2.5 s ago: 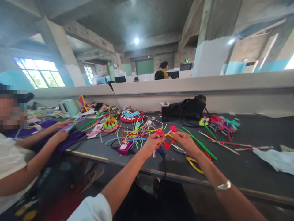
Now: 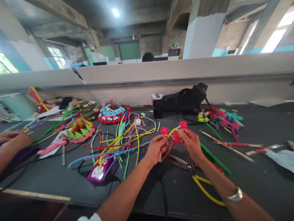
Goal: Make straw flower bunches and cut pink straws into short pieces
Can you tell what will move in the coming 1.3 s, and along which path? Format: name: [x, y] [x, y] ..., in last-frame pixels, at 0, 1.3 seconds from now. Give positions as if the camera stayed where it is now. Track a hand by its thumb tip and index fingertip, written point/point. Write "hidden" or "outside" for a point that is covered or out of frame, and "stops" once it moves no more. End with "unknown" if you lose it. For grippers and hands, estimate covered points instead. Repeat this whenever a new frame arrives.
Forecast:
right hand: [179, 131]/[179, 136] [173, 136]/[171, 135]

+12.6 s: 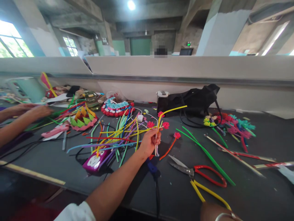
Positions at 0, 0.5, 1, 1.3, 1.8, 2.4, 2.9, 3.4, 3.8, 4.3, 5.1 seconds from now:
pink straw flower bunch with yellow wrapping straw: [158, 129] [155, 128] [153, 128] [157, 129] [162, 132] [157, 130] [156, 133] [166, 146] [160, 137] [161, 137] [170, 152]
left hand: [157, 130]/[161, 130] [157, 129]/[158, 131] [156, 129]/[157, 129] [161, 131]/[161, 131] [164, 133]/[165, 134] [160, 130]/[160, 130] [156, 131]/[155, 132] [168, 146]/[166, 148] [162, 135]/[159, 138] [163, 136]/[161, 136] [174, 154]/[173, 156]

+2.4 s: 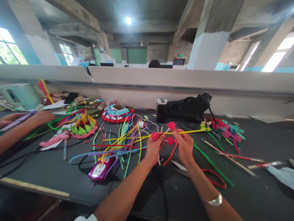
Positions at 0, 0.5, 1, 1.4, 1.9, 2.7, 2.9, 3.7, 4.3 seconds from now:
pink straw flower bunch with yellow wrapping straw: [163, 136] [162, 138] [172, 150] [166, 142] [167, 142] [177, 156] [175, 153] [181, 168] [172, 148]
left hand: [166, 135]/[165, 135] [163, 137]/[161, 138] [174, 150]/[172, 152] [168, 140]/[164, 143] [169, 141]/[167, 141] [180, 158]/[179, 160] [180, 151]/[179, 153] [188, 170]/[187, 170] [175, 146]/[173, 147]
right hand: [174, 132]/[171, 132] [168, 136]/[167, 138] [173, 139]/[173, 142] [171, 143]/[169, 145] [176, 146]/[176, 148] [181, 144]/[181, 146] [186, 153]/[184, 156] [187, 155]/[188, 157] [184, 152]/[183, 153]

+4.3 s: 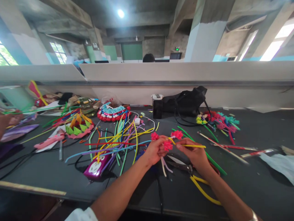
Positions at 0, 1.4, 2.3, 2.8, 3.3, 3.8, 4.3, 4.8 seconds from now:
pink straw flower bunch with yellow wrapping straw: [166, 142] [169, 146] [167, 142] [168, 150] [167, 146] [163, 143] [170, 153] [165, 144]
left hand: [168, 141]/[167, 142] [173, 145]/[170, 147] [170, 141]/[168, 142] [174, 151]/[173, 150] [170, 145]/[170, 147] [166, 140]/[164, 140] [176, 156]/[176, 157] [168, 142]/[167, 144]
right hand: [177, 146]/[177, 147] [179, 149]/[182, 152] [173, 141]/[172, 140] [176, 144]/[175, 145] [175, 149]/[172, 148] [174, 144]/[174, 145] [176, 144]/[177, 146] [175, 150]/[172, 150]

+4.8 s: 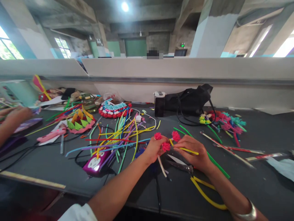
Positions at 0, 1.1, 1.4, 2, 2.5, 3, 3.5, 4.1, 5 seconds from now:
pink straw flower bunch with yellow wrapping straw: [165, 143] [170, 154] [167, 145] [168, 150] [172, 158] [166, 143] [166, 143] [170, 148] [158, 139]
left hand: [169, 141]/[168, 143] [176, 156]/[175, 157] [171, 145]/[170, 147] [174, 150]/[173, 151] [176, 161]/[176, 162] [169, 142]/[167, 144] [169, 137]/[170, 140] [172, 142]/[172, 143] [162, 131]/[159, 135]
right hand: [176, 150]/[173, 150] [178, 147]/[178, 148] [178, 149]/[175, 148] [179, 145]/[178, 146] [177, 151]/[177, 151] [176, 148]/[174, 148] [179, 143]/[179, 145] [180, 144]/[180, 146] [186, 134]/[185, 135]

